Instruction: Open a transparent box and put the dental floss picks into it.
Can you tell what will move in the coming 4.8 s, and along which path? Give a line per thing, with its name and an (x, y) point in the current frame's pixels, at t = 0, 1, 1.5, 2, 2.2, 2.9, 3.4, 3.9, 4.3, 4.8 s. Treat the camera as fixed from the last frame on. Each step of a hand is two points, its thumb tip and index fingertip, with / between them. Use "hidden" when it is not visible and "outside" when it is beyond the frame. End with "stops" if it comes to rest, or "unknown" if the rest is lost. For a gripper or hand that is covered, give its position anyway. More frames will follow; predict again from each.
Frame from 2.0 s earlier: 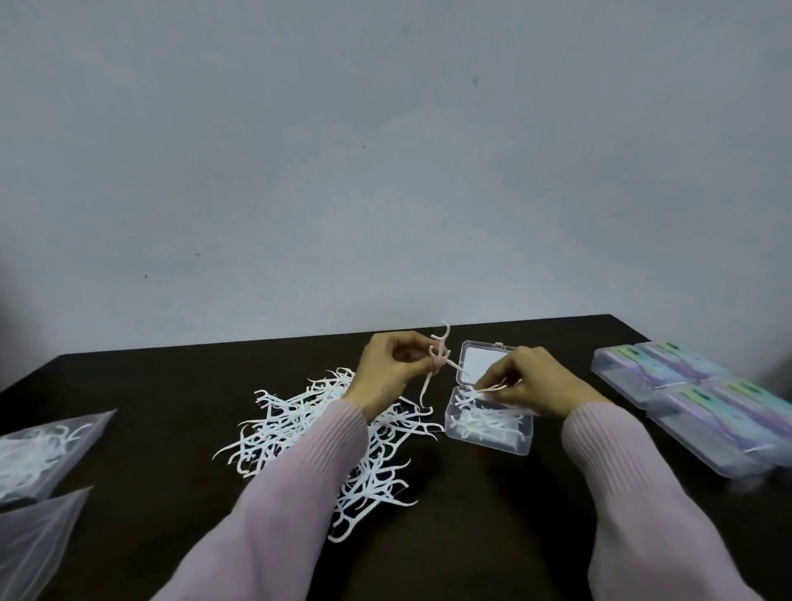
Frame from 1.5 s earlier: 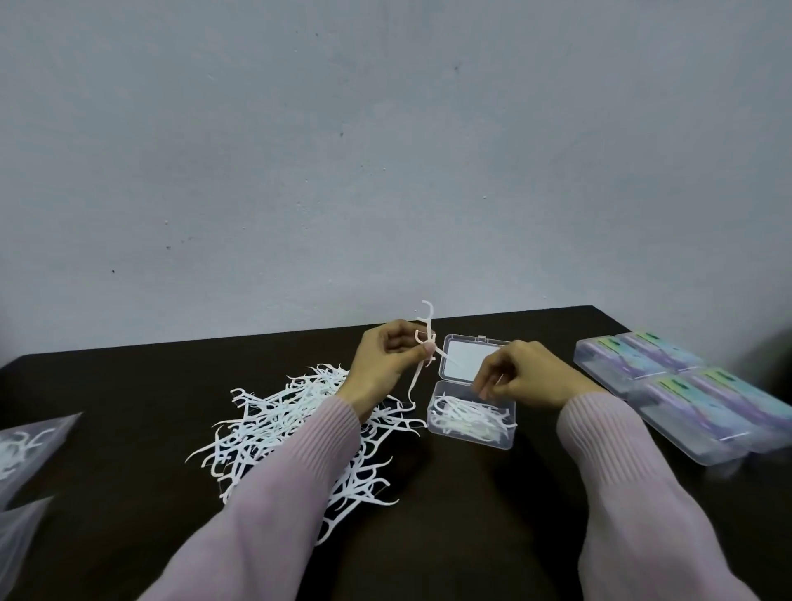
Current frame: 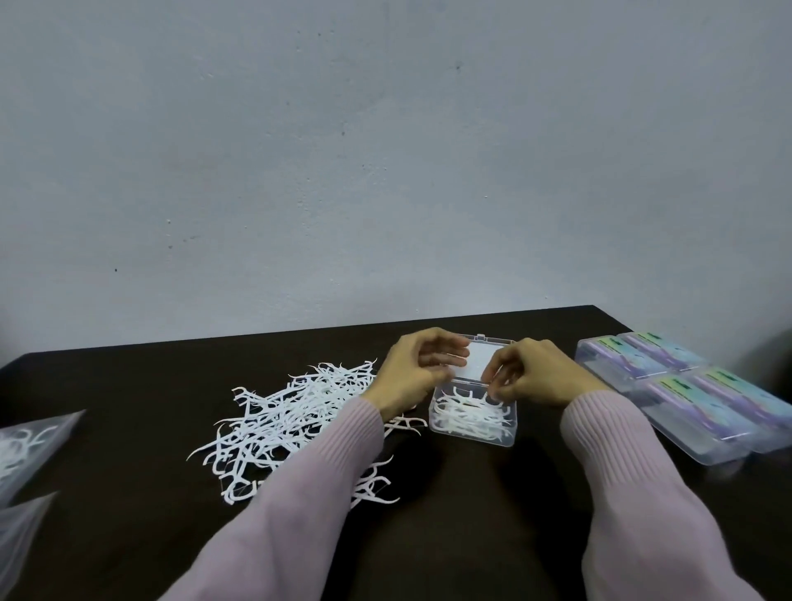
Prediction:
small bunch of white floss picks: hidden hidden hidden hidden hidden hidden hidden (288, 420) (276, 397) (265, 369)
left hand: (452, 377)/(468, 347) (434, 390)/(450, 375) (333, 423)/(343, 406) (317, 477)/(318, 421) (309, 453)/(313, 416) (296, 463)/(313, 427) (299, 435)/(312, 422) (290, 419)/(301, 411) (285, 395)/(288, 381) (270, 374)/(270, 361)
right hand: (488, 395)/(481, 383) (452, 384)/(439, 387) (371, 440)/(356, 409) (350, 433)/(333, 402) (356, 433)/(332, 408) (360, 479)/(338, 451) (335, 456)/(322, 438) (349, 421)/(346, 416) (352, 410)/(350, 405) (353, 421)/(346, 404)

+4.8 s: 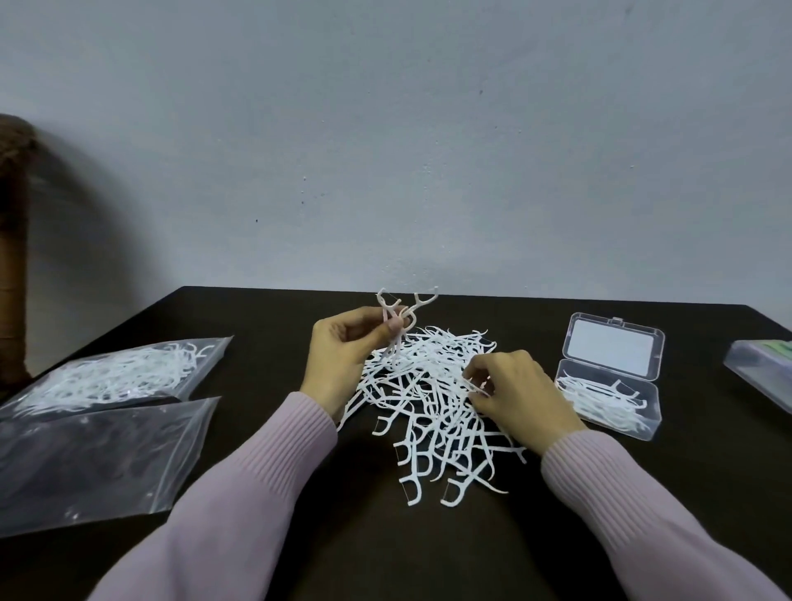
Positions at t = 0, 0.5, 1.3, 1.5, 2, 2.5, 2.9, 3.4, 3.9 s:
small bunch of white floss picks: (400, 318) (405, 320) (433, 325) (484, 320) (576, 326) (603, 328) (606, 339) (604, 367) (604, 376)
small bunch of white floss picks: (478, 388) (477, 391) (520, 341) (568, 335) hidden hidden hidden hidden hidden
left hand: (403, 324)/(405, 312) (405, 328)/(407, 316) (437, 334)/(437, 324) (486, 327)/(487, 319) (578, 329)/(575, 322) (607, 324)/(605, 322) (598, 337)/(599, 334) (601, 352)/(598, 339) (585, 371)/(591, 359)
right hand: (468, 384)/(461, 367) (457, 384)/(461, 365) (525, 353)/(526, 352) (575, 347)/(574, 336) (618, 387)/(600, 367) (589, 350)/(599, 343) (617, 353)/(613, 350) (643, 354)/(634, 346) (624, 371)/(614, 365)

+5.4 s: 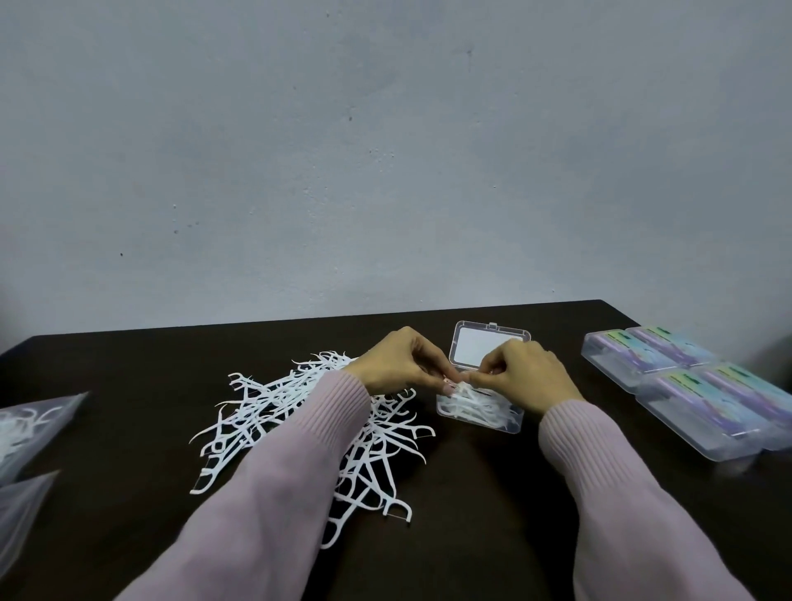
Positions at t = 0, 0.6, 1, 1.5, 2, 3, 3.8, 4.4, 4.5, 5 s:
white floss pick: hidden (460, 365) (486, 333) hidden hidden hidden hidden hidden hidden hidden
small bunch of white floss picks: hidden hidden hidden hidden hidden hidden (379, 448) (389, 425) (389, 425) (396, 425)
left hand: (451, 391)/(460, 378) (449, 391)/(456, 376) (455, 388)/(465, 373) (452, 389)/(459, 371) (456, 373)/(461, 364) (309, 490)/(312, 440) (351, 517)/(330, 442) (334, 441)/(337, 427) (353, 440)/(339, 424) (342, 455)/(342, 430)
right hand: (458, 369)/(474, 376) (457, 370)/(464, 380) (479, 335)/(482, 337) (479, 377)/(483, 377) (478, 393)/(475, 387) (359, 498)/(364, 412) (373, 458)/(383, 438) (384, 429)/(385, 420) (384, 429)/(379, 418) (395, 428)/(385, 422)

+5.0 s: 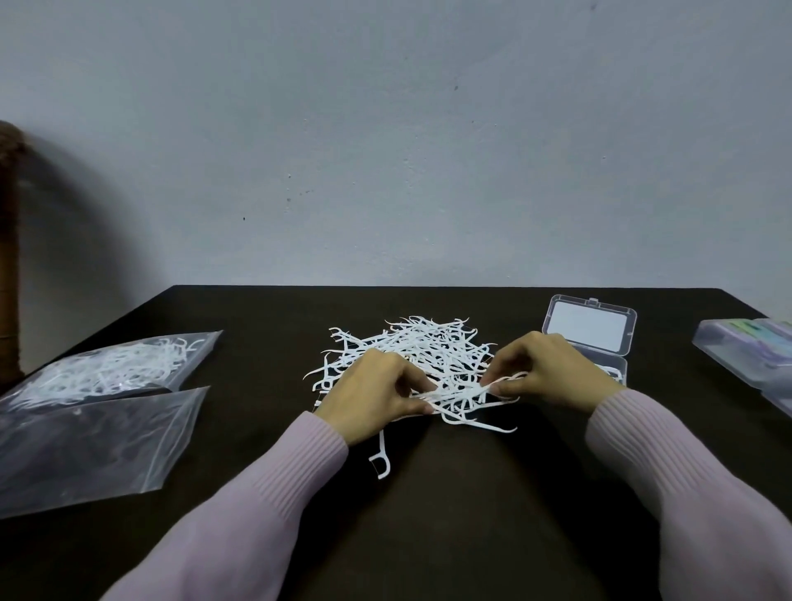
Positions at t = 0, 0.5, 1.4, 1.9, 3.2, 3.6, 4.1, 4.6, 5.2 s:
small bunch of white floss picks: (488, 387) (507, 363) (577, 344) hidden hidden hidden hidden hidden hidden
small bunch of white floss picks: (431, 397) (429, 369) (495, 305) (574, 330) (574, 358) (572, 358) hidden hidden hidden
left hand: (436, 406)/(436, 385) (431, 363)/(434, 356) (494, 312)/(495, 307) (561, 332)/(562, 323) (547, 350)/(559, 339) (552, 353)/(560, 341) (557, 357)/(565, 351) (552, 353)/(565, 340) (557, 351)/(569, 346)
right hand: (486, 389)/(478, 382) (499, 366)/(494, 361) (584, 345)/(573, 335) (596, 346)/(587, 341) (600, 363)/(597, 349) (599, 365)/(593, 354) (580, 360)/(590, 357) (601, 351)/(604, 349) (604, 333)/(602, 332)

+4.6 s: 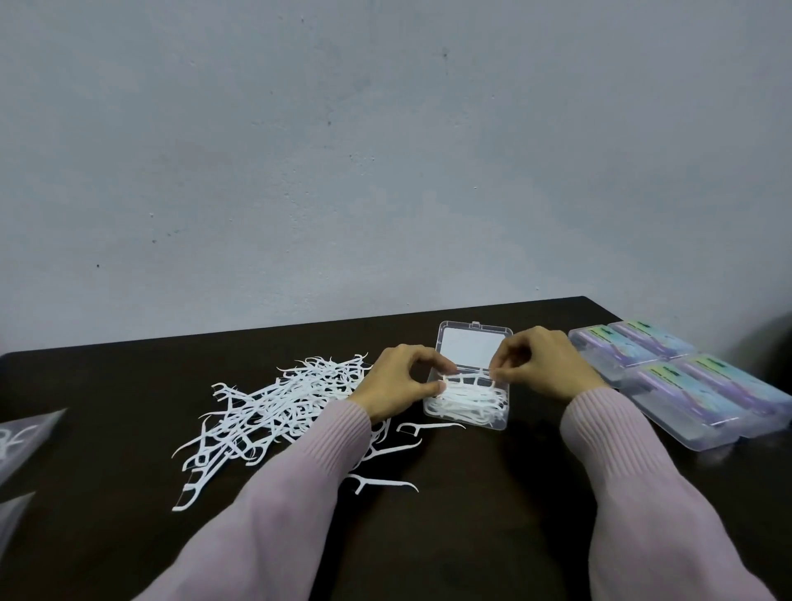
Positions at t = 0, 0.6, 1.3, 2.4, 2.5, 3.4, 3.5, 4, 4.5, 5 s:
left hand: (446, 381)/(457, 366) (450, 378)/(461, 371) (452, 382)/(457, 376) (421, 378)/(434, 374) (402, 384)/(415, 381) (295, 504)/(291, 491) (302, 483)/(294, 475) (301, 459)/(291, 392) (292, 445)/(282, 411) (288, 428)/(282, 411)
right hand: (489, 373)/(490, 371) (489, 356)/(487, 356) (481, 379)/(481, 370) (442, 386)/(433, 386) (424, 397)/(417, 395) (365, 448)/(350, 438) (356, 442)/(342, 428) (338, 429)/(329, 384) (342, 428)/(348, 383) (364, 407)/(354, 396)

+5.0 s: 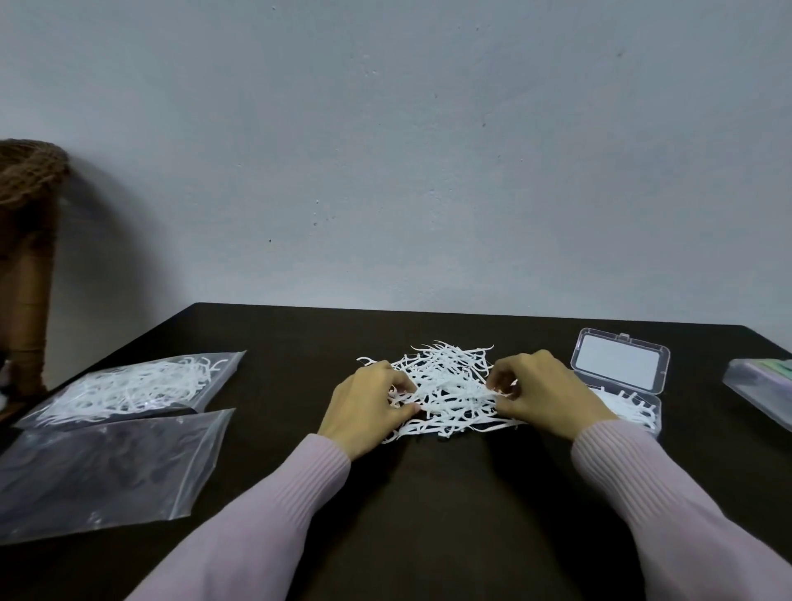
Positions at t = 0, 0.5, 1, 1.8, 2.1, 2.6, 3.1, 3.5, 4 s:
small bunch of white floss picks: (415, 399) (417, 387) (430, 361) (609, 345) (610, 358) (609, 389) (617, 388) (609, 380) hidden
white floss pick: (494, 394) (490, 390) (523, 363) (638, 370) (642, 387) (632, 390) (633, 378) (644, 365) (634, 368)
left hand: (424, 401)/(417, 384) (418, 384)/(417, 376) (434, 361)/(432, 351) (623, 348)/(619, 340) (624, 362)/(620, 352) (595, 384)/(623, 376) (621, 401)/(623, 380) (612, 382)/(615, 369) (605, 378)/(611, 367)
right hand: (495, 396)/(484, 384) (490, 390)/(486, 383) (531, 365)/(524, 360) (625, 379)/(625, 368) (633, 397)/(632, 385) (626, 396)/(636, 388) (632, 378)/(622, 369) (645, 354)/(641, 350) (651, 361)/(652, 358)

